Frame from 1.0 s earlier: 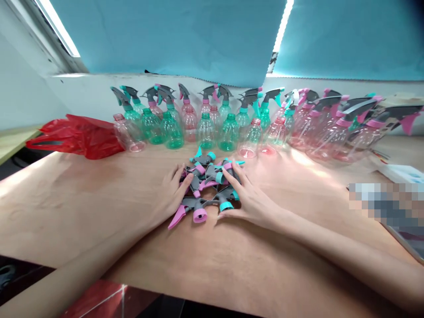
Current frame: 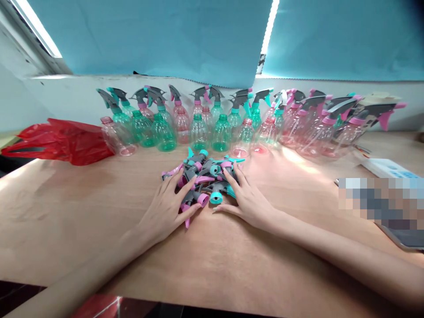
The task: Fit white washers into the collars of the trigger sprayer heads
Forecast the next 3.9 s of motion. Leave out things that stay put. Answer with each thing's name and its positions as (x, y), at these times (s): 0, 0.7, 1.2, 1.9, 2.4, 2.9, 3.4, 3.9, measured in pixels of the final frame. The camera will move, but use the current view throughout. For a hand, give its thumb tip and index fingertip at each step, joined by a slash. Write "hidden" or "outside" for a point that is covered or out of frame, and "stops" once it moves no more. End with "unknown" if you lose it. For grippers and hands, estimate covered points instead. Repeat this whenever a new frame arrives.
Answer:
pink and gray sprayer head: (193, 201) (200, 204) (216, 228) (287, 215) (280, 210) (270, 208) stops
left hand: (198, 205)/(198, 179) (203, 205)/(204, 201) (219, 226)/(221, 210) (295, 200)/(296, 205) (291, 217)/(286, 201) (280, 211)/(279, 206) (282, 210)/(277, 206) (278, 206)/(274, 203)
right hand: (216, 209)/(224, 169) (249, 214)/(244, 218) (253, 208)/(250, 207) (300, 211)/(296, 205) (297, 182)/(305, 186) (287, 201)/(288, 204) (280, 202)/(283, 200) (283, 205)/(288, 198)

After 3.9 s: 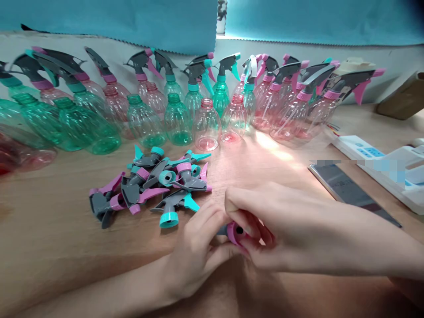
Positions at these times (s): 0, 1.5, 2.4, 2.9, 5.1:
pink and gray sprayer head: (235, 234) (227, 225) (236, 227) (236, 227) (236, 234)
left hand: (245, 239)/(240, 233) (242, 235)/(241, 216) (251, 244)/(243, 215) (251, 243)/(244, 220) (252, 248)/(241, 235)
right hand: (251, 242)/(256, 239) (247, 229)/(249, 254) (244, 208)/(256, 208) (255, 216)/(249, 213) unknown

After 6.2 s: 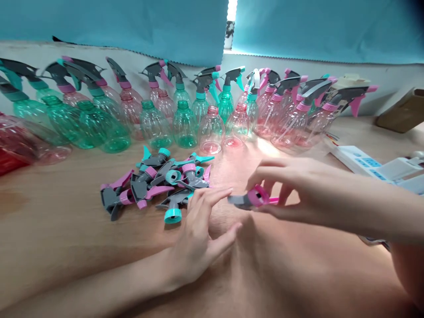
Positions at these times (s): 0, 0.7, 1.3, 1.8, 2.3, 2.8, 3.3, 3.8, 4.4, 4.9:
pink and gray sprayer head: (253, 199) (262, 178) (267, 173) stops
pink and gray sprayer head: (194, 178) (194, 178) (197, 178) (220, 207) (215, 262) (206, 245) (204, 237) (208, 240) (208, 235) (207, 235)
left hand: (233, 223)/(233, 193) (223, 205)/(227, 192) (202, 171)/(188, 168) (216, 204)/(223, 193) (218, 266)/(221, 245) (213, 251)/(223, 213) (210, 241)/(223, 202) (212, 241)/(220, 200) (211, 235)/(217, 208) (214, 239)/(217, 212)
right hand: (259, 206)/(253, 200) (265, 183)/(269, 178) (271, 175)/(274, 169) (248, 196)/(253, 203) (226, 260)/(234, 260) (214, 240)/(224, 226) (207, 238)/(222, 217) (220, 243)/(217, 220) (216, 236)/(223, 218) (232, 227)/(225, 231)

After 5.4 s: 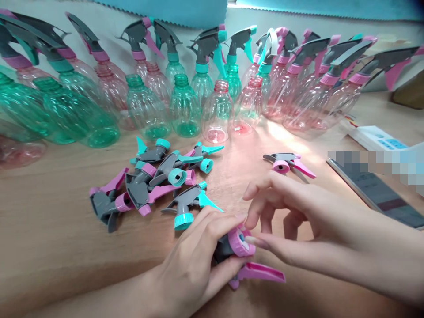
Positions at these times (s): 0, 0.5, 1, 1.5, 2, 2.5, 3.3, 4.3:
pink and gray sprayer head: (238, 253) (240, 252) (242, 255) (236, 251) (240, 255) (247, 258) (250, 259) (249, 254)
left hand: (243, 257)/(247, 223) (243, 258)/(248, 225) (245, 259)/(249, 230) (241, 255)/(246, 229) (245, 254)/(248, 236) (254, 268)/(253, 241) (255, 266)/(255, 249) (250, 247)/(252, 244)

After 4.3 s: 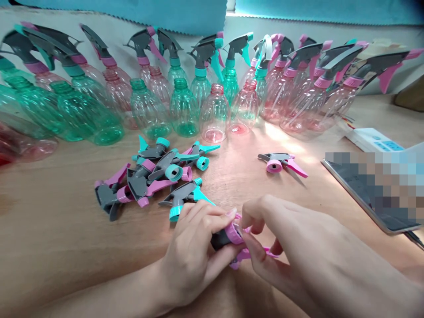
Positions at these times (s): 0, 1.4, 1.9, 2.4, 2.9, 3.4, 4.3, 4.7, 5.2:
pink and gray sprayer head: (231, 239) (233, 227) (234, 232) (234, 233) (233, 238) (229, 237) (245, 251) (262, 277) (308, 295)
left hand: (234, 235)/(235, 231) (234, 232)/(233, 207) (235, 236)/(234, 211) (240, 242)/(237, 219) (240, 244)/(239, 223) (239, 243)/(239, 219) (246, 248)/(246, 234) (246, 246)/(245, 254) (255, 247)/(265, 227)
right hand: (257, 235)/(248, 242) (251, 212)/(263, 208) (248, 219)/(250, 219) (252, 229)/(244, 221) (251, 240)/(252, 227) (245, 234)/(243, 223) (254, 237)/(264, 245) (256, 242)/(260, 255) (302, 230)/(299, 241)

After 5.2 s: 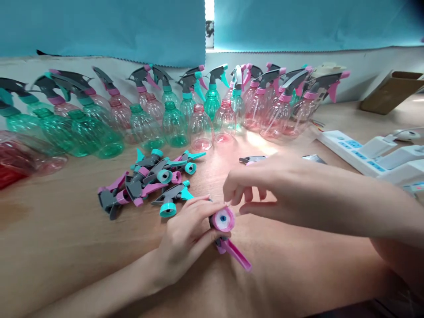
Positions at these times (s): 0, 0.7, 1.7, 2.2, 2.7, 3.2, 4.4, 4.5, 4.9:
pink and gray sprayer head: (224, 229) (278, 187) (267, 194) (255, 173) stops
teal and gray sprayer head: (172, 197) (172, 197) (175, 200) (223, 236) (212, 235) (210, 231) (210, 232) stops
white washer: hidden hidden (173, 215) (218, 223) (218, 219) (216, 211) hidden hidden hidden
left hand: (223, 228)/(228, 210) (273, 194)/(274, 184) (174, 215)/(178, 213) (217, 238)/(221, 218) (221, 236)/(224, 219) (222, 227)/(216, 216) stops
right hand: (245, 204)/(242, 211) (288, 133)/(284, 122) (262, 194)/(268, 199) unknown

